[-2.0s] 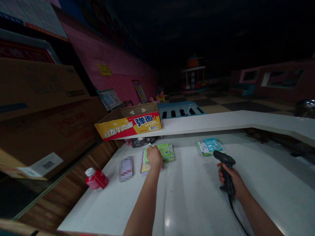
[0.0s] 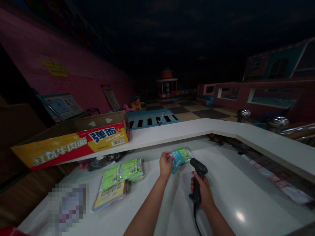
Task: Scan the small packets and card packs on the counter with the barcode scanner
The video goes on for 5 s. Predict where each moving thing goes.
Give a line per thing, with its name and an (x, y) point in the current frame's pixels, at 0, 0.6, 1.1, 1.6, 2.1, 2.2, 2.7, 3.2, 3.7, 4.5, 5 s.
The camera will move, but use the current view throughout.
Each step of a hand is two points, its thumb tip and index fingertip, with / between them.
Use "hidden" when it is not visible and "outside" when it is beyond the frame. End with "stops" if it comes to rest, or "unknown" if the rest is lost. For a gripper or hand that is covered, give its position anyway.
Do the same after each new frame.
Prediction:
black barcode scanner: (198, 177) (189, 190) (181, 183) (184, 193) (187, 214) (187, 214) (187, 197) (189, 183) (191, 182) (195, 182) (201, 178)
blue packet: (177, 160) (165, 183) (165, 179) (161, 174) (162, 173) (161, 173) (161, 174) (162, 174) (155, 173) (123, 173) (120, 175)
left hand: (173, 157)/(170, 154) (153, 177)/(156, 174) (161, 177)/(163, 177) (159, 177)/(161, 178) (160, 176)/(161, 179) (160, 176)/(160, 181) (160, 177)/(161, 178) (160, 177)/(160, 178) (146, 175)/(149, 178) (120, 175)/(118, 169) (173, 165)/(175, 162)
right hand: (194, 171)/(194, 175) (182, 183)/(185, 186) (173, 176)/(176, 175) (176, 192)/(179, 189) (178, 215)/(184, 220) (179, 216)/(185, 221) (178, 199)/(182, 198) (184, 185)/(183, 177) (187, 183)/(186, 177) (191, 182)/(189, 176) (195, 176)/(196, 173)

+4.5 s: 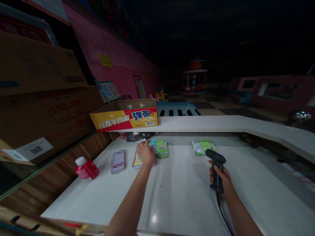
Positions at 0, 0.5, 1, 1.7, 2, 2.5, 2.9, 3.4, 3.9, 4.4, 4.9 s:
black barcode scanner: (217, 167) (224, 166) (224, 165) (222, 165) (217, 166) (205, 177) (208, 182) (205, 164) (210, 165) stops
green packet: (206, 146) (206, 146) (207, 142) (193, 143) (182, 150) (181, 150) (181, 150) (181, 151) (182, 153) (147, 142) (145, 147)
left hand: (151, 146)/(150, 142) (195, 150)/(197, 148) (210, 145)/(199, 141) (193, 147)/(188, 148) (182, 155)/(177, 157) (179, 155)/(177, 156) (179, 155)/(177, 156) (179, 155)/(177, 157) (180, 156)/(179, 157) (142, 146)/(143, 146) (140, 150)/(138, 149)
right hand: (213, 166)/(211, 162) (219, 162)/(219, 161) (220, 160)/(219, 160) (218, 161)/(217, 161) (213, 163)/(212, 161) (199, 175)/(200, 174) (200, 180)/(204, 184) (201, 162)/(200, 161) (207, 163)/(204, 160) stops

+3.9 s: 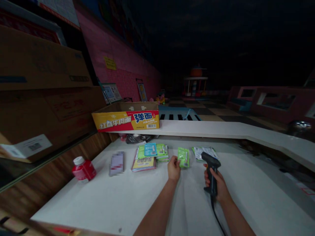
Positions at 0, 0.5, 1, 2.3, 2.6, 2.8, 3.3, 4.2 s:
black barcode scanner: (212, 170) (213, 172) (213, 172) (225, 172) (226, 173) (227, 174) (230, 178) (202, 190)
green packet: (183, 157) (147, 145) (146, 150) stops
white packet: (199, 153) (199, 153) (199, 153) (198, 151) (192, 155) (184, 155) (183, 158) (181, 157)
left hand: (180, 160)/(180, 161) (143, 149)/(143, 148) (140, 152)/(138, 151) (197, 154)/(192, 151) (195, 154)/(191, 156) (186, 159)/(184, 158) (191, 163)/(186, 159) (189, 163)/(188, 162)
right hand: (209, 168)/(205, 166) (210, 169)/(206, 167) (210, 169)/(207, 167) (221, 167)/(219, 167) (222, 168)/(219, 167) (222, 169)/(220, 168) (226, 172)/(223, 170) (195, 188)/(195, 190)

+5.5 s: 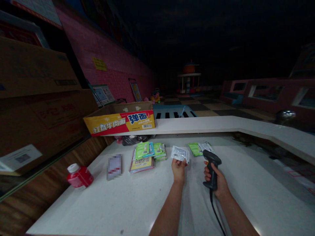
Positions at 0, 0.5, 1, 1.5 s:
white packet: (180, 155) (165, 145) (156, 148) (154, 147)
left hand: (187, 160)/(183, 157) (159, 148)/(161, 147) (150, 149)/(149, 147) (159, 155)/(159, 150)

